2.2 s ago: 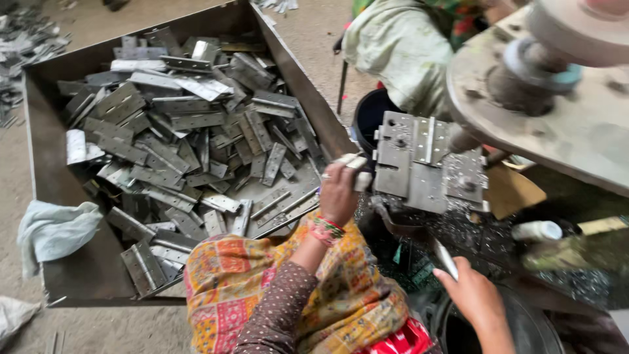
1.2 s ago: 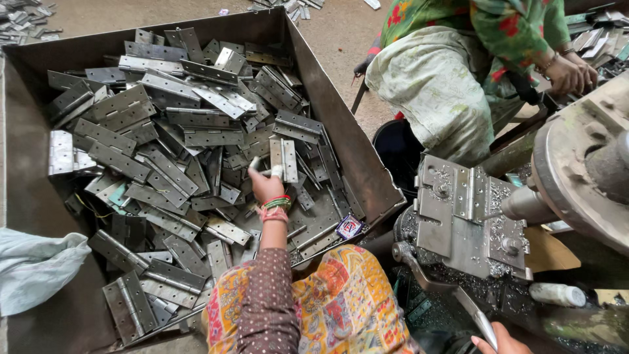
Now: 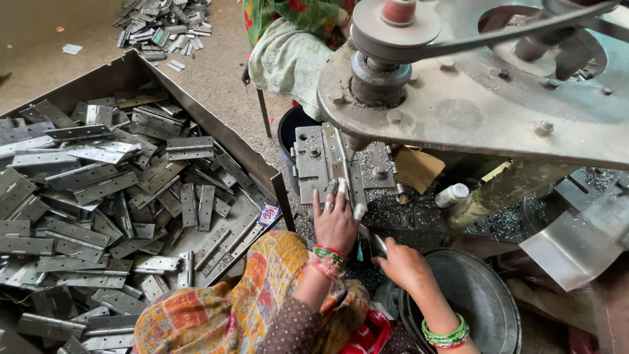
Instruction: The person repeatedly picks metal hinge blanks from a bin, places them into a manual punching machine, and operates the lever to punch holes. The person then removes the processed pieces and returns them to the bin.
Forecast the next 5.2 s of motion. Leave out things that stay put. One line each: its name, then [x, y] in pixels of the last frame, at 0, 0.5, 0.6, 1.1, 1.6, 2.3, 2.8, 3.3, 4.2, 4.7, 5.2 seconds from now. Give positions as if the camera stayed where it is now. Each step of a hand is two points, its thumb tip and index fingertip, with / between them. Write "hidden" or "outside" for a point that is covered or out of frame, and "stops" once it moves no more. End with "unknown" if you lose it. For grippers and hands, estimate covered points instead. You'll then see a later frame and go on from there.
metal machine lever: [377, 243] [373, 252] [374, 251] [374, 259] [375, 256] [373, 254] [385, 246] [385, 246] [375, 254] [375, 242] [376, 235]
steel hinge: [348, 184] [348, 176] [348, 177] [344, 175] [345, 160] [344, 146] [358, 207] [329, 183] [349, 180] [346, 168] [346, 158]
left hand: [359, 206]/[345, 193] [350, 209]/[343, 196] [348, 211]/[343, 201] [347, 202]/[341, 192] [346, 188]/[344, 183] [340, 177]/[338, 179] [358, 228]/[356, 215] [348, 192]/[347, 185] [356, 201]/[343, 188] [347, 192]/[342, 181] [347, 186]/[343, 176]
right hand: [376, 259]/[392, 251] [378, 272]/[389, 264] [378, 273]/[392, 266] [379, 277]/[391, 271] [377, 274]/[390, 269] [375, 274]/[388, 268] [396, 233]/[409, 221] [402, 236]/[413, 226] [377, 271]/[391, 260] [378, 264]/[393, 257] [379, 262]/[396, 255]

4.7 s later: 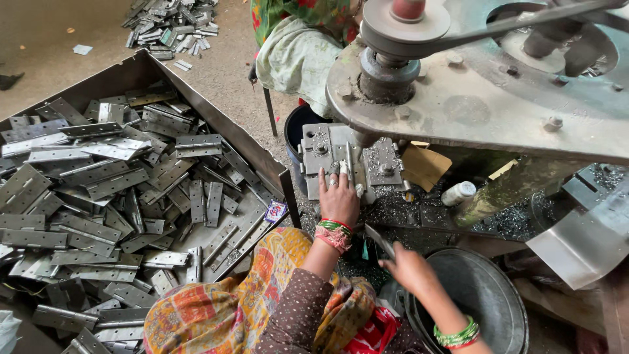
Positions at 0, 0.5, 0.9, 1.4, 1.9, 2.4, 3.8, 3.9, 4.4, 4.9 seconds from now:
metal machine lever: [378, 240] [380, 234] [380, 251] [379, 253] [385, 230] [385, 230] [385, 230] [384, 233] [381, 254] [381, 241]
steel hinge: [350, 166] [350, 156] [350, 152] [348, 145] [346, 143] [346, 143] [346, 143] [346, 143] [343, 133] [341, 128]
steel hinge: [198, 202] [198, 202] [198, 202] [198, 202] [198, 202] [197, 192] [353, 192] [355, 187] [352, 181] [348, 168]
left hand: [351, 190]/[346, 179] [351, 184]/[347, 174] [352, 190]/[350, 189] [348, 179]/[345, 178] [226, 201]/[208, 188] [207, 209]/[198, 199] [363, 220]/[347, 202] [368, 211]/[350, 198] [360, 206]/[348, 188] [350, 190]/[347, 182]
right hand: [382, 263]/[397, 255] [382, 261]/[399, 254] [381, 271]/[394, 260] [381, 271]/[393, 267] [421, 218]/[424, 217] [410, 218]/[414, 218] [388, 228]/[393, 227] [386, 228]/[392, 224] [379, 275]/[394, 261] [385, 265]/[398, 258]

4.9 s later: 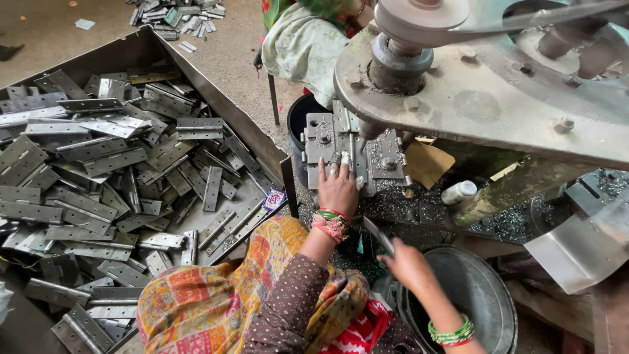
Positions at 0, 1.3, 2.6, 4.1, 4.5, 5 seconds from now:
metal machine lever: [377, 234] [374, 249] [380, 234] [378, 230] [376, 244] [376, 244]
steel hinge: [351, 157] [350, 138] [329, 170] [353, 162] [351, 161] [351, 151]
left hand: [351, 181]/[348, 172] [346, 163]/[344, 160] [353, 183]/[348, 168] [351, 191]/[349, 179] [351, 187]/[348, 183] [349, 176]/[348, 173]
right hand: [380, 257]/[394, 252] [375, 269]/[388, 262] [395, 231]/[407, 221] [380, 254]/[398, 248] [376, 266]/[391, 260] [376, 263]/[391, 260]

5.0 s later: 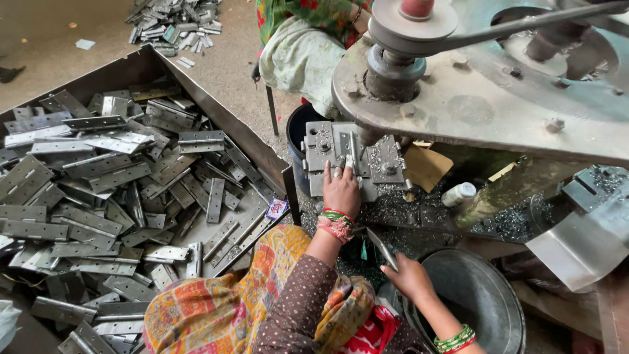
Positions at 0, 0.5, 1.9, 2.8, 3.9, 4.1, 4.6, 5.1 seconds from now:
metal machine lever: [380, 247] [377, 254] [383, 225] [383, 225] [382, 249] [381, 240] [382, 249] [383, 252]
steel hinge: [353, 155] [351, 156] [352, 138] [352, 138] [353, 132] [351, 135] [348, 126] hidden
steel hinge: [215, 201] [215, 201] [220, 183] [284, 177] [360, 175] [359, 179] [356, 169] [358, 155]
left hand: [352, 181]/[351, 177] [350, 185]/[349, 178] [226, 201]/[211, 186] [274, 190]/[261, 173] [360, 199]/[355, 188] [358, 201]/[353, 190] [360, 194]/[353, 191] [359, 183]/[355, 183]
right hand: [381, 267]/[396, 263] [378, 276]/[391, 271] [417, 220]/[421, 220] [394, 226]/[402, 220] [383, 270]/[397, 262] [388, 265]/[402, 255] [382, 273]/[399, 265] [385, 271]/[397, 269]

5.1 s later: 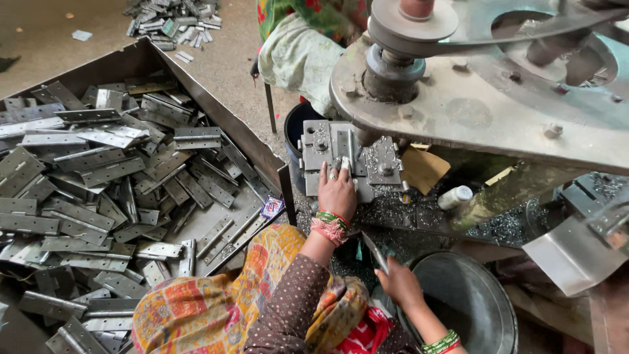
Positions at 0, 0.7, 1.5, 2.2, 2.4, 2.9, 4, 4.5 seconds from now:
metal machine lever: [374, 251] [375, 239] [379, 237] [379, 237] [379, 237] [379, 237] [374, 251] [374, 242]
steel hinge: [350, 153] [348, 146] [354, 183] [331, 180] [333, 163] [346, 186] [348, 163] [349, 153]
left hand: [350, 181]/[346, 181] [347, 179]/[343, 176] [359, 215]/[354, 209] [333, 186]/[331, 180] [347, 173]/[344, 170] [349, 206]/[337, 186] [348, 186]/[343, 173] [350, 179]/[347, 174]
right hand: [376, 270]/[388, 268] [376, 263]/[395, 259] [397, 228]/[408, 219] [404, 229]/[413, 220] [402, 229]/[412, 222] [397, 231]/[406, 224] [374, 268]/[388, 266] [374, 265]/[391, 256]

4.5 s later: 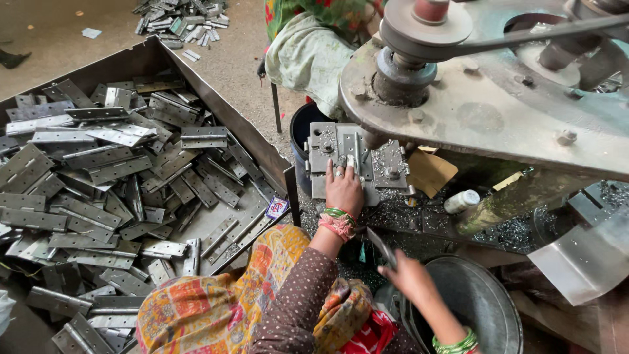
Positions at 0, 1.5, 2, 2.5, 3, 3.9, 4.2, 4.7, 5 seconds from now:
metal machine lever: [380, 246] [379, 250] [386, 230] [386, 230] [386, 230] [391, 238] [388, 236] [383, 255] [382, 249]
steel hinge: [356, 156] [354, 141] [354, 141] [354, 141] [354, 141] [354, 141] [353, 134] stops
steel hinge: [223, 191] [223, 191] [223, 191] [223, 181] [273, 186] [362, 192] [360, 177] [360, 179] [356, 168]
left hand: [356, 182]/[353, 177] [347, 182]/[347, 171] [245, 182]/[219, 179] [229, 194]/[211, 187] [261, 204]/[252, 183] [377, 210]/[359, 198] [367, 200]/[355, 187] [362, 206]/[356, 194] [357, 189]/[352, 178]
right hand: [380, 269]/[397, 260] [379, 274]/[392, 267] [414, 222]/[418, 219] [411, 222]/[415, 221] [395, 226]/[403, 222] [393, 226]/[403, 223] [392, 231]/[404, 226] [384, 279]/[399, 267] [385, 270]/[398, 265]

